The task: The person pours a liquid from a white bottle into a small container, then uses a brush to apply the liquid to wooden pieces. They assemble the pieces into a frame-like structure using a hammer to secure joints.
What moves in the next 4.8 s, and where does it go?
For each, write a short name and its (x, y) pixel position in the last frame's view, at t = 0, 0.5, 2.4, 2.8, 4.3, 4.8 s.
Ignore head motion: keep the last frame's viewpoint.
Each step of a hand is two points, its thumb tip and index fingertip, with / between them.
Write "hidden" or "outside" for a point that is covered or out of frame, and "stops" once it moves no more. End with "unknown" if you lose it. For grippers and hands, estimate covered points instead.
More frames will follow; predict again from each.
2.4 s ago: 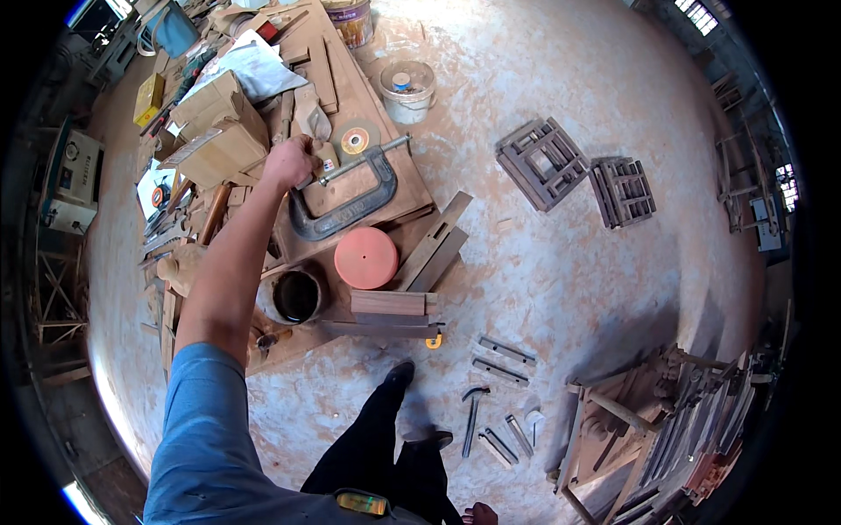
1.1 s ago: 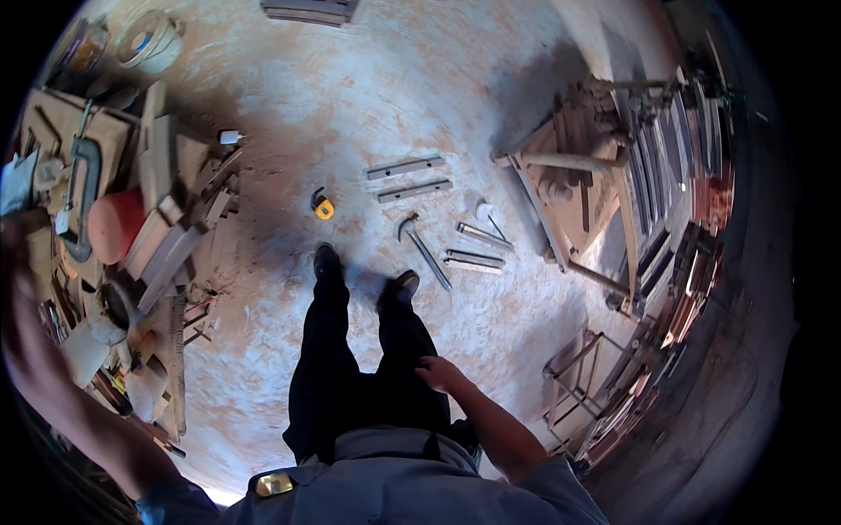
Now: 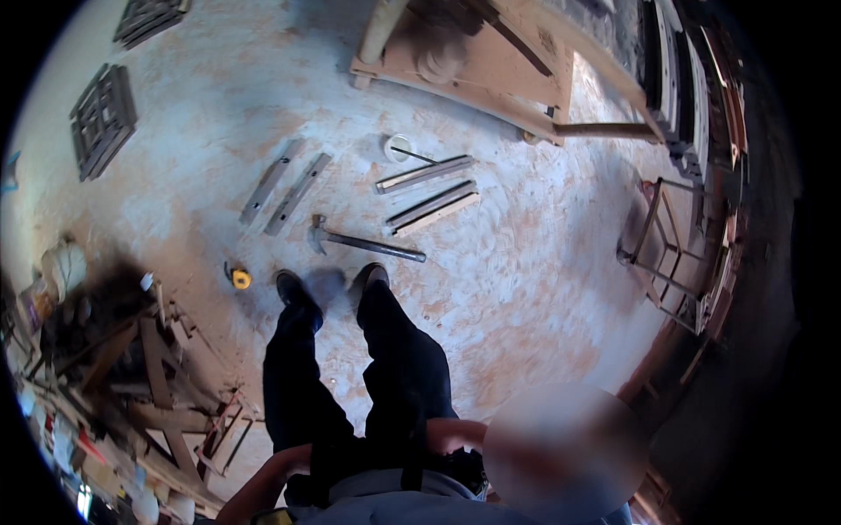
left hand: (332, 462)/(338, 456) (297, 224)/(296, 212) (505, 365)/(494, 338) (596, 304)/(583, 278) (688, 389)/(679, 376) (715, 304)/(706, 298)
right hand: (422, 448)/(420, 451) (428, 237)/(426, 241) (538, 388)/(534, 379) (562, 381)/(560, 375) (601, 357)/(588, 363) (661, 303)/(650, 305)

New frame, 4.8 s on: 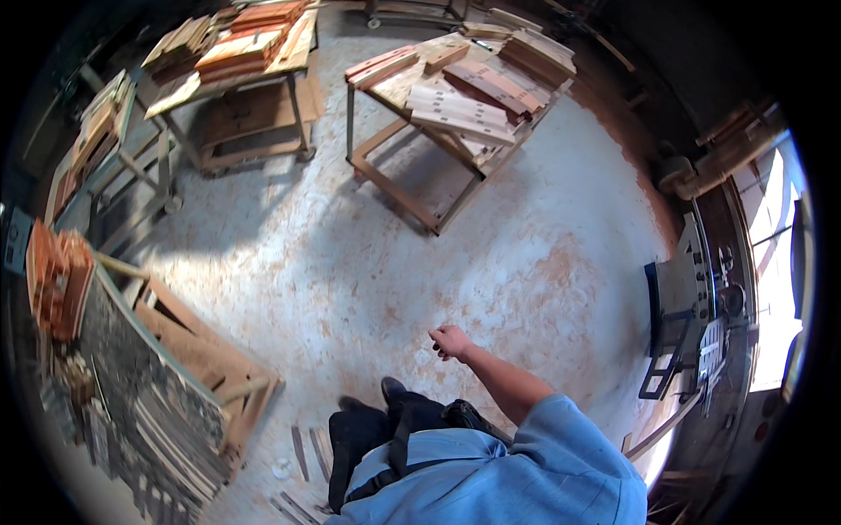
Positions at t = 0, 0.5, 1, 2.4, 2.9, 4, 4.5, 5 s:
wheeled cart loaded with mortised wood pieces: (453, 98) (453, 98) (463, 104) (457, 95) (449, 87) (459, 2) hidden hidden
left hand: (354, 408)/(356, 402) (348, 261)/(359, 265) outside (368, 99)/(363, 101) (377, 110)/(375, 112) (346, 19)/(346, 24) outside/(337, 1) outside
right hand: (429, 331)/(432, 341) (463, 219)/(451, 232) (490, 186)/(467, 194) (507, 193)/(495, 190) (463, 184)/(451, 188) (416, 25)/(414, 28) (399, 12)/(401, 17) outside

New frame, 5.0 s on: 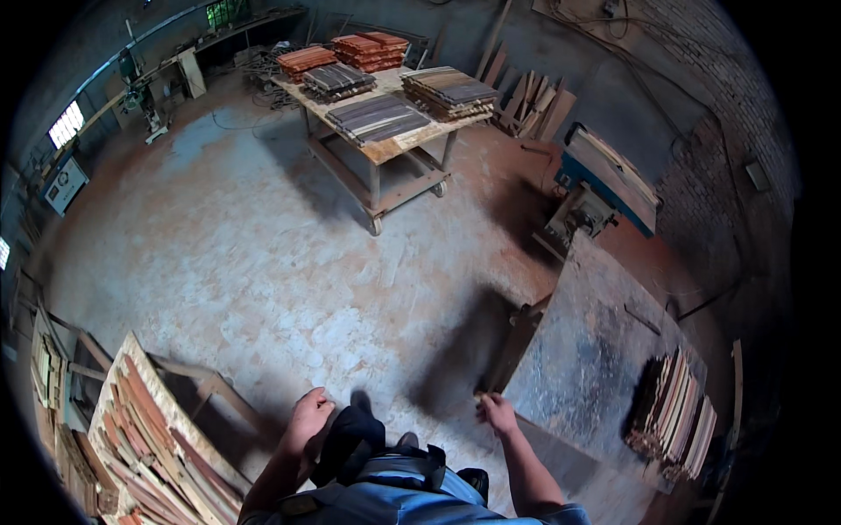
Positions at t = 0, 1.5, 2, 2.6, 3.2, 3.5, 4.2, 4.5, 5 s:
bundle of dark wooden slats: (389, 123) (380, 114) (384, 117) (386, 117) (384, 116) (377, 100) (364, 96) (364, 100) (354, 107)
left hand: (332, 404)/(322, 389) (335, 145)/(333, 147) (346, 139)/(343, 149) (352, 137)/(342, 147) (360, 134)/(357, 143) (347, 121)/(351, 125) (342, 116)/(337, 117) (345, 117)/(339, 122) (328, 127)/(328, 130)
right hand: (485, 397)/(480, 401) (368, 151)/(373, 161) (385, 154)/(384, 165) (391, 154)/(385, 162) (384, 148)/(383, 156) (369, 134)/(369, 144) (360, 126)/(361, 137) (358, 129)/(361, 139) (346, 143)/(347, 153)

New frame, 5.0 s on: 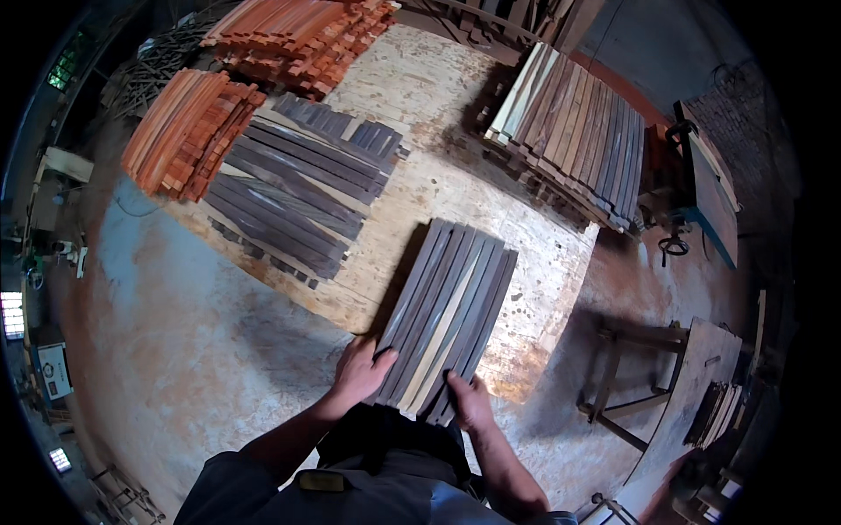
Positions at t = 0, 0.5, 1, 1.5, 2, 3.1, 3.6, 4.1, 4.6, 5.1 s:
bundle of dark wooden slats: (443, 318) (433, 333) (433, 338) (425, 339) (426, 340) (422, 336) (419, 336) (417, 336) (413, 350) (450, 400)
left hand: (394, 353)/(384, 335) (367, 345)/(380, 351) (372, 352)/(389, 358) (367, 331)/(393, 344) (373, 329)/(400, 343) (368, 326)/(396, 338) (365, 324)/(391, 336) (376, 329)/(401, 341) (369, 330)/(395, 341) (418, 403)/(423, 375)
right hand: (451, 374)/(450, 369) (438, 392)/(432, 386) (443, 392)/(447, 383) (451, 381)/(434, 378) (448, 390)/(441, 385) (439, 395)/(453, 385) (448, 391)/(447, 384) (450, 380)/(428, 378) (447, 382)/(429, 378) (476, 424)/(455, 419)

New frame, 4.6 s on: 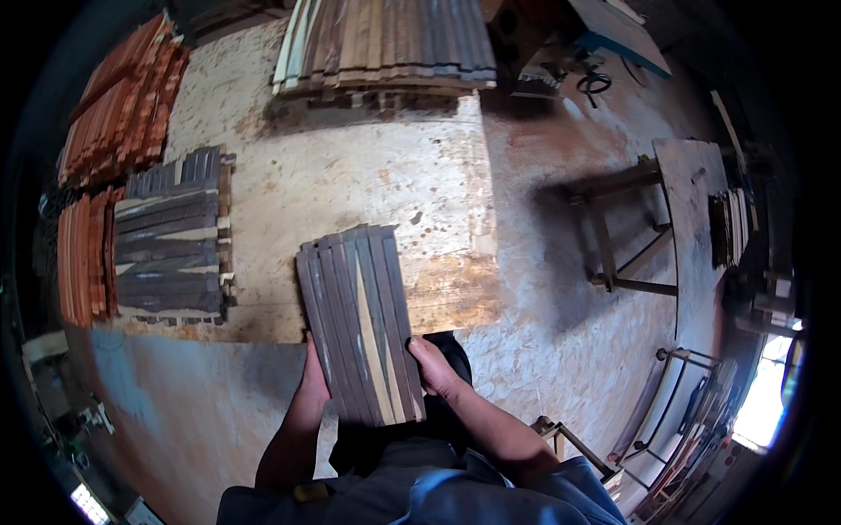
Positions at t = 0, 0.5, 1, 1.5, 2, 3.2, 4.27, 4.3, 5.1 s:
bundle of dark wooden slats: (360, 325) (443, 366) (655, 404) (706, 425) (699, 452) outside outside outside outside
left hand: (310, 330)/(343, 326) (388, 376)/(378, 346) (630, 385)/(623, 357) (697, 373)/(689, 374) (701, 402)/(692, 405) (657, 502)/(649, 505) outside outside outside
right hand: (408, 340)/(393, 343) (458, 369)/(438, 372) (642, 403)/(624, 397) (680, 412)/(673, 405) (682, 434)/(679, 426) (642, 517)/(642, 512) outside outside outside

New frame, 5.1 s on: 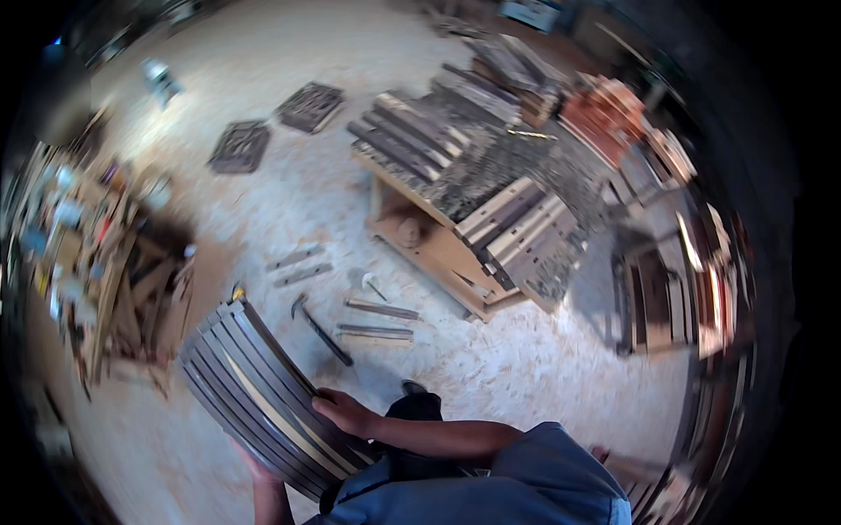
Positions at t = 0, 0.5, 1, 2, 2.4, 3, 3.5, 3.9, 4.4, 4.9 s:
bundle of dark wooden slats: (269, 400) (255, 325) (281, 314) (366, 387) (370, 390) (372, 377) stops
single dark wooden slat: hidden hidden hidden hidden hidden (376, 390) (364, 369) (341, 297) (296, 235) (301, 234)
left hand: (233, 420)/(258, 401) (207, 333)/(235, 333) (250, 292)/(266, 310) (369, 371)/(366, 385) (367, 381)/(365, 382) (351, 395)/(356, 388) (345, 369)/(351, 367) (327, 305)/(333, 298) (302, 236)/(303, 231) (304, 232)/(307, 229)
right hand: (312, 403)/(306, 402) (285, 370)/(280, 371) (282, 362)/(278, 356) (368, 417)/(361, 403) (370, 419)/(363, 412) (367, 416)/(364, 424) (384, 409)/(384, 412) (370, 344)/(366, 350) (374, 312)/(377, 314) (395, 300)/(392, 302)

